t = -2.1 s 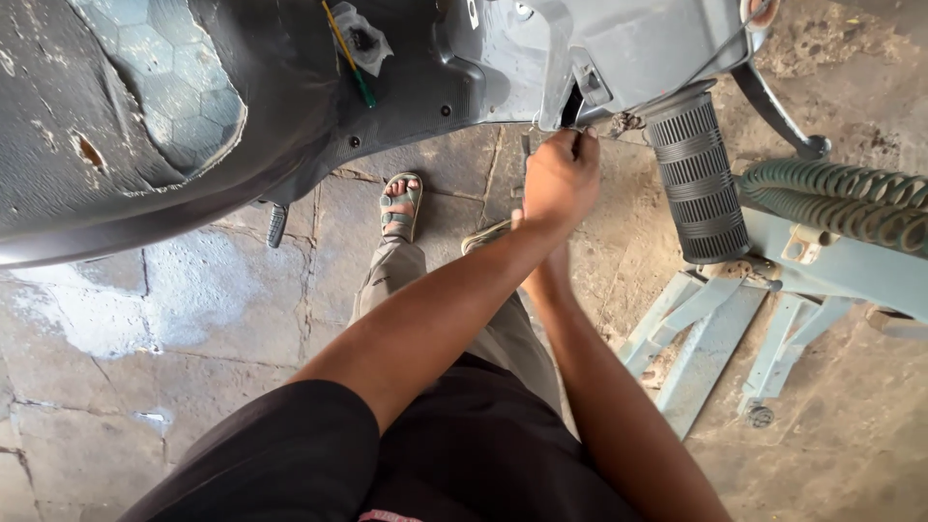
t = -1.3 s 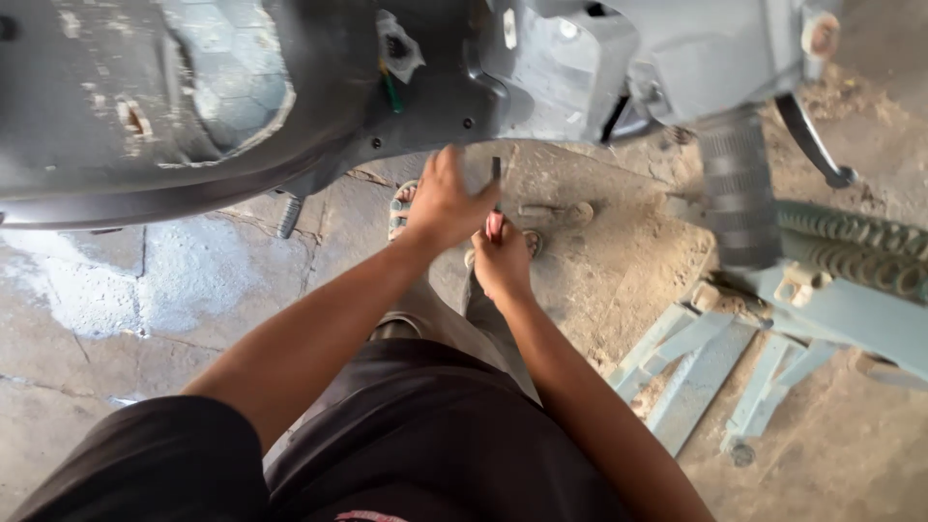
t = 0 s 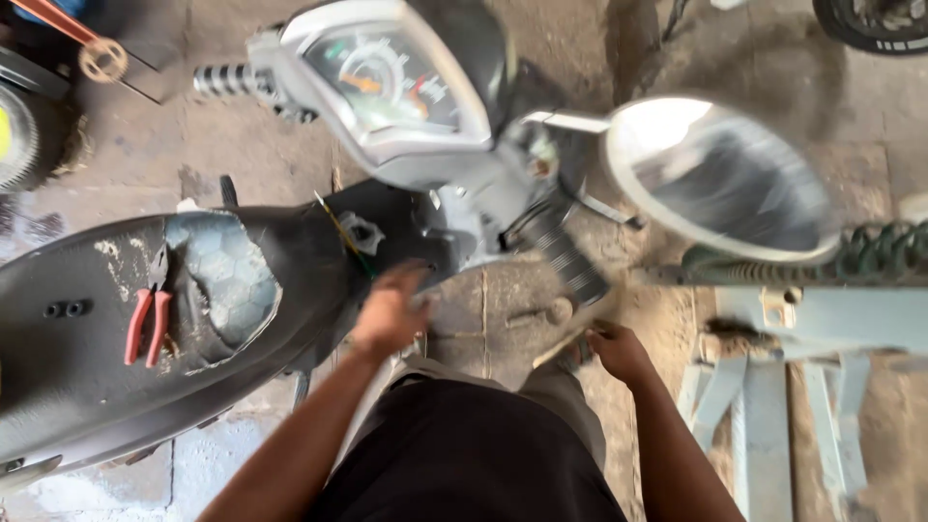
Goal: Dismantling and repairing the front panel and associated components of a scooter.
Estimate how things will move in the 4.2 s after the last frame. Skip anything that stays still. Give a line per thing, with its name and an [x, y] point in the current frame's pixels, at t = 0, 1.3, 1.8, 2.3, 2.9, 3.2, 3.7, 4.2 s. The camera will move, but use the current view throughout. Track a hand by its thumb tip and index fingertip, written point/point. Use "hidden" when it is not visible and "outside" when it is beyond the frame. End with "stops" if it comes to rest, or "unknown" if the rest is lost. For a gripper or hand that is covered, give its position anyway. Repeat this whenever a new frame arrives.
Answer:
dark grey scooter front panel: hidden [545, 134] [544, 114] [543, 106] [550, 94] [556, 87] [553, 92] [549, 108]
left hand: [430, 298]/[419, 267] [483, 220]/[486, 230] [503, 225]/[516, 238] [510, 226]/[507, 223] [510, 225]/[516, 209] [509, 227]/[517, 215] [499, 219]/[504, 214] [486, 260]/[497, 256]
right hand: [588, 331]/[597, 322] [473, 44]/[468, 30] [439, 32]/[431, 37] [412, 22]/[410, 38] [395, 7]/[420, 24] outside/[434, 12] stops

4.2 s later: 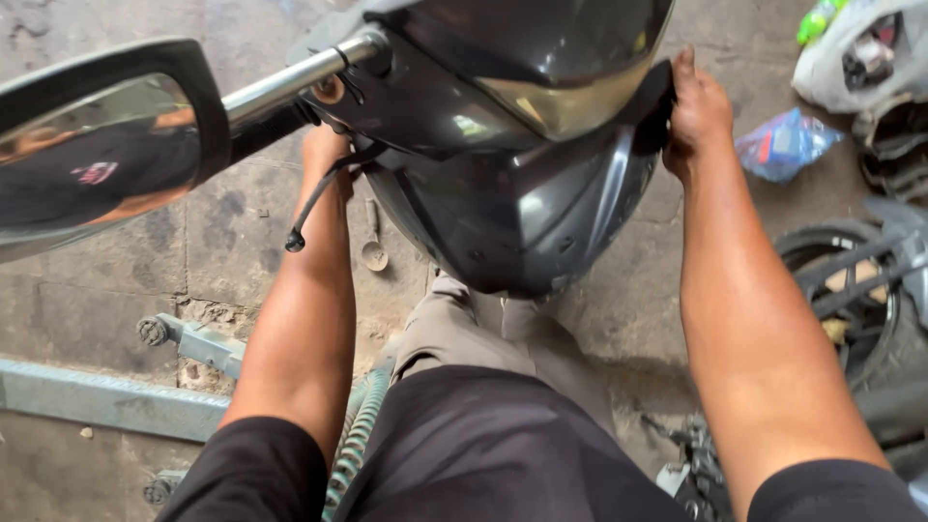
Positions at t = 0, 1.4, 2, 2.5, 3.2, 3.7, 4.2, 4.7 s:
dark grey scooter front panel: [515, 218] [513, 219] [508, 218] [528, 244] [526, 229] [577, 252] [584, 246] [595, 263]
left hand: [336, 105]/[354, 131] [359, 107]/[373, 118] [336, 123]/[352, 133] [353, 160]/[378, 172] [345, 143]/[384, 144] [384, 244]/[417, 256] [390, 239]/[423, 257] [394, 245]/[425, 258]
right hand: [689, 49]/[659, 74] [664, 57]/[649, 63] [659, 64]/[640, 75] [688, 47]/[661, 80] [702, 38]/[656, 65] [674, 27]/[654, 47] [644, 86]/[630, 71] [645, 98]/[660, 94]

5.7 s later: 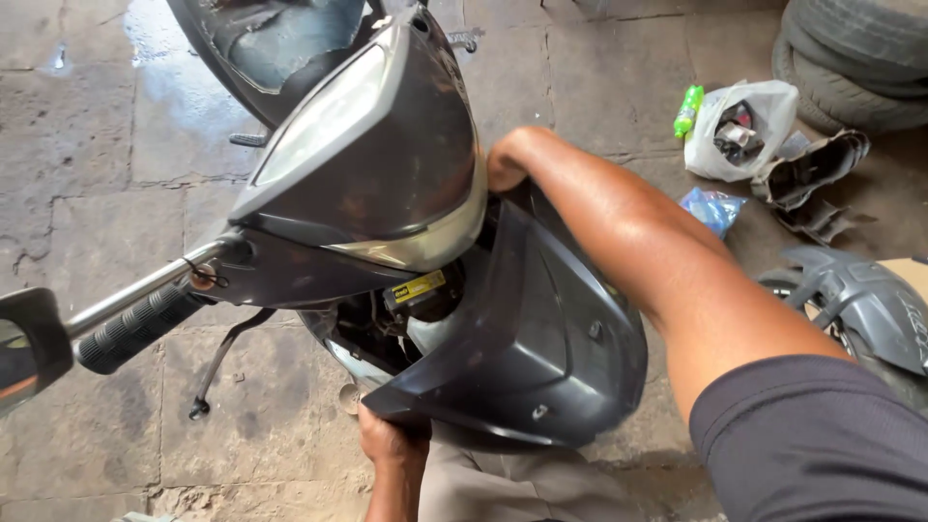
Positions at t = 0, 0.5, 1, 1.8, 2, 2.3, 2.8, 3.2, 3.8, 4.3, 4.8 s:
dark grey scooter front panel: [529, 348] [622, 391] [699, 498] outside outside [719, 480] [798, 356] [794, 156] outside outside outside
left hand: [368, 396]/[389, 392] [449, 401]/[477, 411] [590, 477]/[578, 509] outside outside [624, 510]/outside [683, 400]/[652, 376] [797, 193]/[757, 165] outside outside outside
right hand: [529, 158]/[540, 155] [665, 243]/[676, 245] [789, 424]/[789, 432] outside/[762, 492] [814, 510]/[784, 486] [863, 469]/[835, 462] outside/[907, 312] [899, 68]/[866, 90] outside outside outside

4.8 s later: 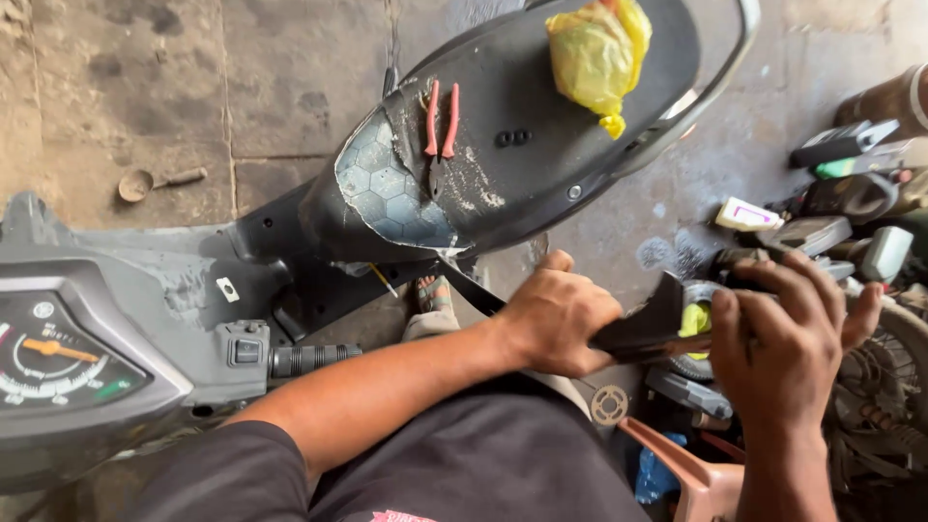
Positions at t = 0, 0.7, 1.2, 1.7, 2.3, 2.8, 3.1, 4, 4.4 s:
dark grey scooter front panel: [638, 331] [664, 363] [719, 191] [676, 145] [581, 81] [565, 53] [549, 140] hidden hidden
small black rubber grommet: [503, 139] hidden hidden hidden hidden hidden hidden outside outside
left hand: [616, 361]/[598, 334] [565, 158]/[561, 121] [481, 134]/[487, 135] [515, 123]/[498, 123] [400, 277]/[404, 268] [404, 433]/[420, 430] [393, 501]/[399, 481] outside outside
right hand: [717, 292]/[726, 291] [781, 390]/[804, 392] [857, 278]/[838, 276] [830, 163]/[813, 171] [678, 44]/[677, 63] [651, 47]/[659, 58] [546, 182]/[561, 161] outside outside

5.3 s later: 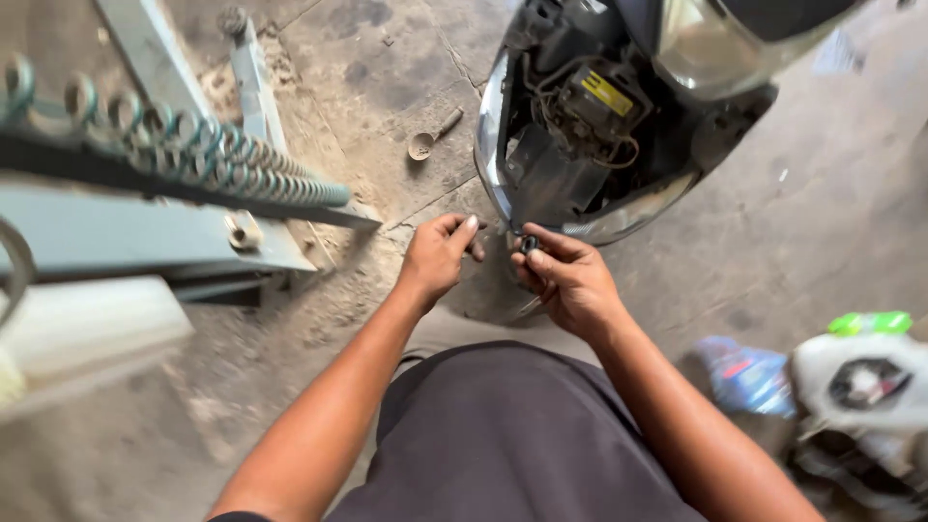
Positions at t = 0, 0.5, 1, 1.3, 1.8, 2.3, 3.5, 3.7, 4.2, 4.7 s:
small black rubber grommet: [528, 245] [518, 193] [510, 166] [502, 166] [508, 168] [507, 161] hidden hidden hidden hidden
left hand: [475, 224]/[484, 228] [505, 159]/[505, 154] [524, 151]/[511, 166] [514, 156]/[516, 165] [507, 163]/[511, 166] [507, 158]/[506, 159] [513, 157]/[508, 166] stops
right hand: [536, 252]/[527, 227] [509, 201]/[524, 195] [510, 167]/[513, 168] [516, 168]/[511, 168] [510, 164]/[520, 171] [512, 165]/[515, 167] [511, 163]/[512, 172] [512, 170]/[512, 174] [510, 167]/[509, 168] [511, 161]/[540, 170]

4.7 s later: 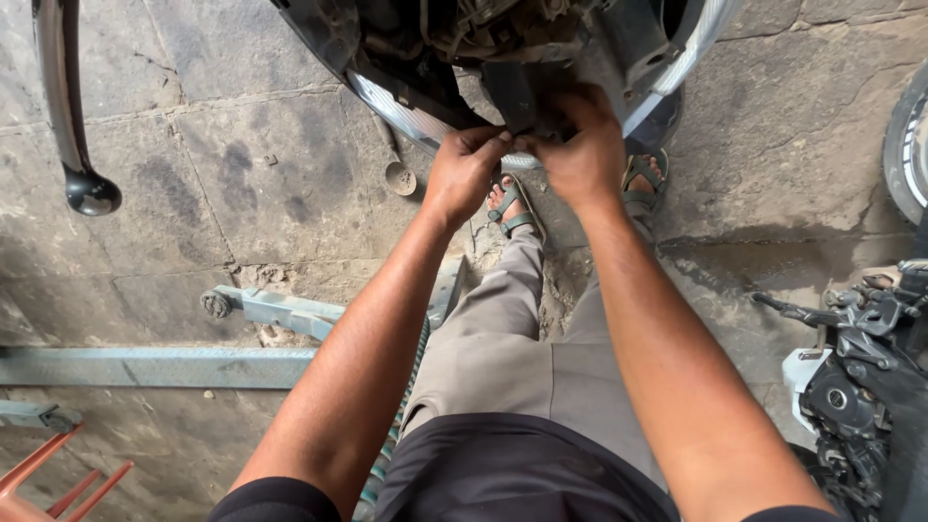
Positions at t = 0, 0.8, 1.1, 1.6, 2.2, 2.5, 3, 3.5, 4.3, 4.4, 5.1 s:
left hand: [506, 134]/[515, 146] [514, 120]/[516, 146] [513, 120]/[514, 144] [508, 121]/[512, 151] [506, 142]/[515, 145] [504, 141]/[514, 144] [526, 151]/[516, 147] [511, 149]/[523, 151] [515, 148]/[518, 145] [514, 146]/[518, 144] [521, 154]/[519, 134]
right hand: [514, 140]/[551, 96] [528, 149]/[533, 134] [523, 141]/[527, 141] [525, 135]/[518, 140] [523, 135]/[515, 148] [520, 135]/[510, 153] [543, 154]/[553, 144] [530, 149]/[536, 142] [526, 140]/[543, 135] [527, 138]/[545, 134] [529, 148]/[539, 141]

